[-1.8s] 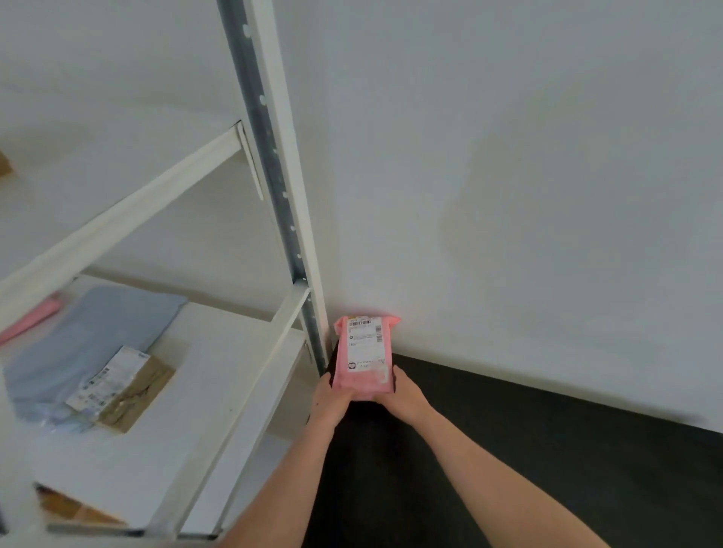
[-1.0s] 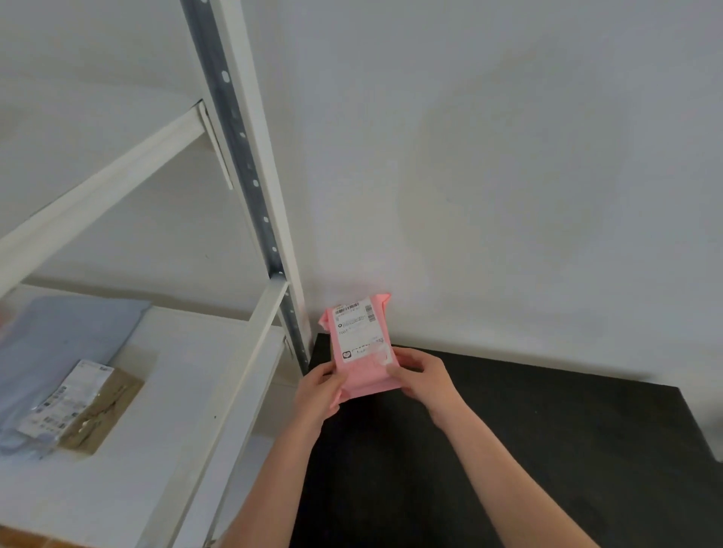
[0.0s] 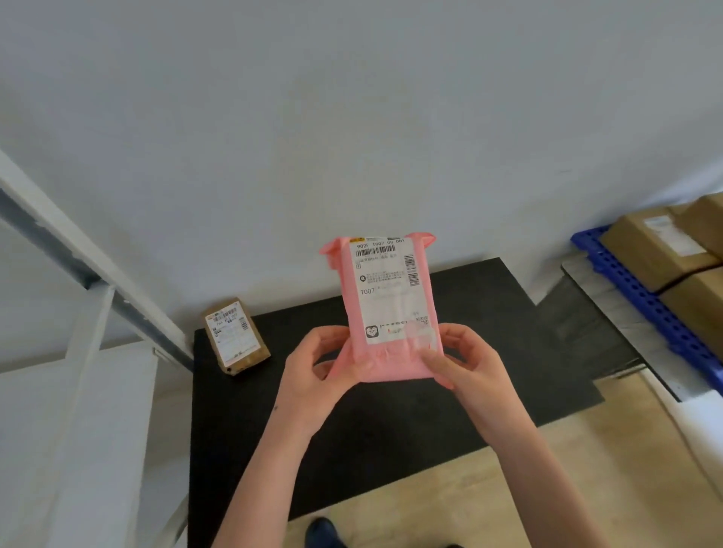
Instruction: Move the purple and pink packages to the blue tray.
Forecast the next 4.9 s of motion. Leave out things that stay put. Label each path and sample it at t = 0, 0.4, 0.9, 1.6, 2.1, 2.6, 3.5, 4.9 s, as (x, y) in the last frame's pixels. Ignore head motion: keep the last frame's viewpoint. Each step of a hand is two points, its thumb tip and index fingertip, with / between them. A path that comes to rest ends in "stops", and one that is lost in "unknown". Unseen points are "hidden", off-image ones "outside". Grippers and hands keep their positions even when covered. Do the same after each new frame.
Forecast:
pink package: (387, 307) (576, 326) outside outside outside outside outside outside
left hand: (375, 354)/(356, 330) (595, 373)/(554, 350) outside outside outside outside outside outside
right hand: (423, 351)/(425, 333) (631, 374)/(624, 354) outside outside outside outside outside outside

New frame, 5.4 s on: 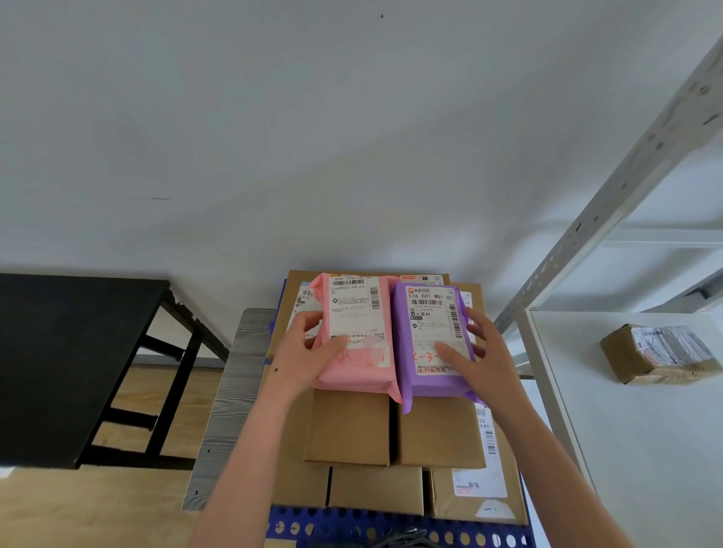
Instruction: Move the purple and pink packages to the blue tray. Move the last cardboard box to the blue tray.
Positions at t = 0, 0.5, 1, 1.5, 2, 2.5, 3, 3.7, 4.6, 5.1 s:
purple package: (434, 339) (431, 339) (433, 339) (432, 338) (436, 338) (440, 326) (440, 326) hidden hidden hidden
left hand: (345, 335)/(327, 312) (351, 344)/(327, 306) (357, 345)/(339, 309) (358, 345)/(337, 309) (337, 334)/(314, 314) (264, 409)/(259, 394) outside outside outside outside
right hand: (435, 346)/(459, 309) (433, 346)/(455, 321) (431, 348)/(451, 327) (432, 348)/(453, 327) (441, 338)/(467, 309) (393, 360)/(388, 337) (163, 455)/(143, 444) outside outside outside

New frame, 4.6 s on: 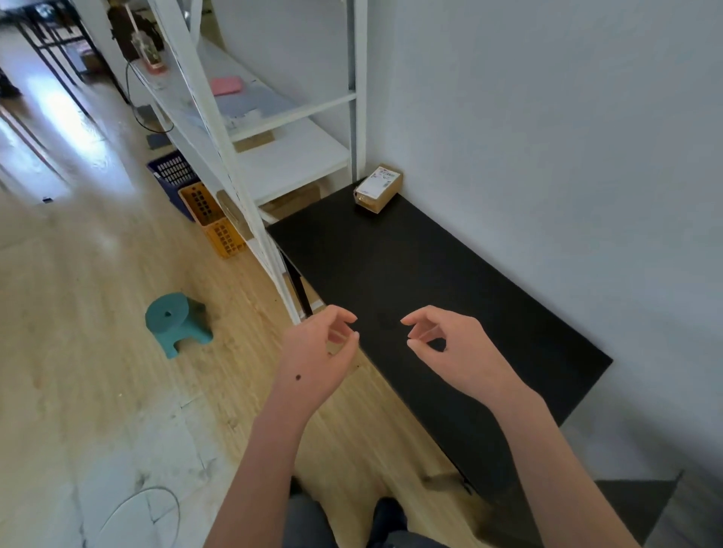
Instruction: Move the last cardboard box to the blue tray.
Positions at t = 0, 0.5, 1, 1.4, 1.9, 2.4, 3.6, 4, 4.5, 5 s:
small cardboard box with white label: (378, 188) (378, 188) (378, 188) (378, 188) (379, 188) (384, 199) (403, 163) (408, 167) (415, 185) (464, 268)
left hand: (357, 330)/(358, 318) (304, 230)/(309, 217) (309, 195)/(315, 184) (339, 185)/(344, 178) (365, 183)/(365, 174) (369, 192)/(366, 190) (369, 148)/(376, 126) (366, 149)/(380, 130) (367, 152)/(388, 150) (402, 227)/(432, 227)
right hand: (406, 343)/(401, 327) (332, 240)/(329, 218) (336, 203)/(336, 189) (359, 196)/(366, 184) (367, 195)/(386, 188) (368, 196)/(383, 194) (384, 152)/(413, 147) (373, 155)/(407, 139) (361, 167)/(410, 161) (390, 259)/(461, 253)

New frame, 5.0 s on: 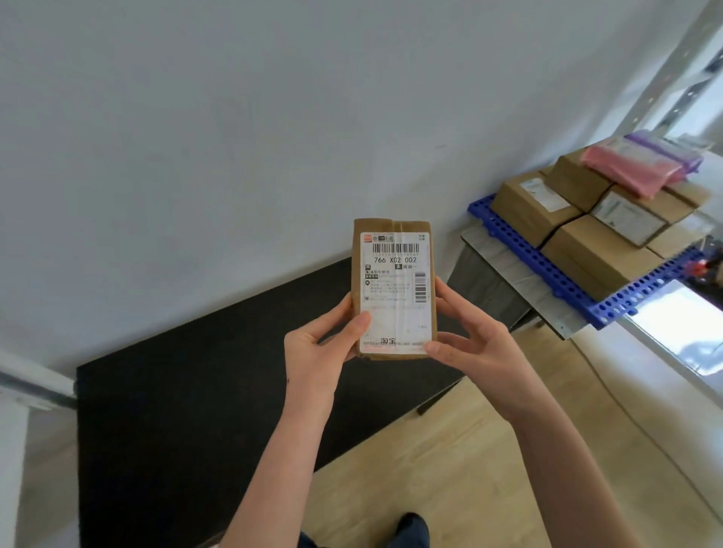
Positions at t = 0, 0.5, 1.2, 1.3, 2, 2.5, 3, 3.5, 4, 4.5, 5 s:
small cardboard box with white label: (393, 288) (565, 294) (661, 238) (668, 225) (721, 186) outside outside (668, 135) (655, 141) stops
left hand: (372, 324)/(361, 297) (545, 322)/(526, 294) (655, 252)/(628, 220) (661, 238)/(634, 208) outside/(700, 169) outside outside (681, 133)/(655, 134) (675, 137)/(654, 135) (675, 137)/(654, 135) (697, 138)/(684, 142)
right hand: (426, 348)/(431, 276) (608, 344)/(609, 291) (697, 268)/(704, 230) (704, 254)/(712, 216) outside outside outside (704, 130)/(692, 119) (688, 137)/(671, 128) (690, 136)/(670, 128) (710, 133)/(694, 118)

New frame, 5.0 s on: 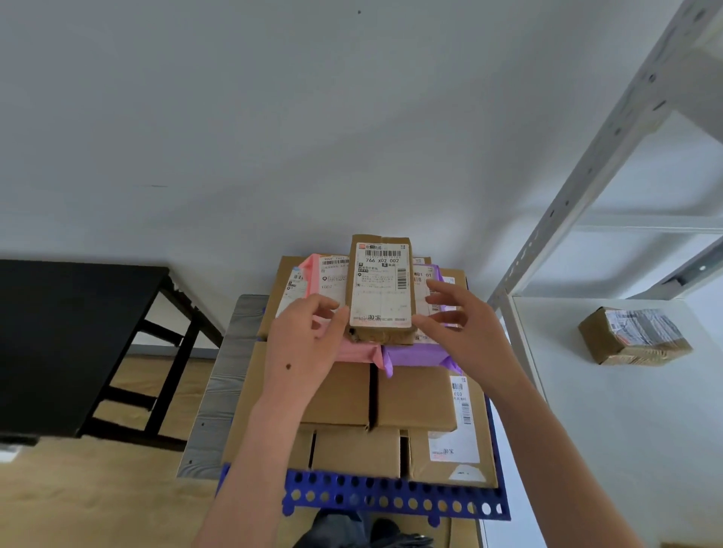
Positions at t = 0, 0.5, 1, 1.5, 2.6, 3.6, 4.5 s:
blue perforated tray: (367, 407) (367, 407) (367, 407) (367, 407) (379, 389) (373, 415) (372, 389)
left hand: (347, 310)/(344, 307) (278, 401)/(283, 406) (99, 519)/(102, 529) outside (286, 519)/(287, 492) outside/(284, 540) (279, 503)/(285, 492)
right hand: (413, 315)/(426, 279) (391, 373)/(392, 344) (245, 462)/(249, 436) outside (360, 543)/(360, 498) outside/(357, 530) (369, 520)/(348, 489)

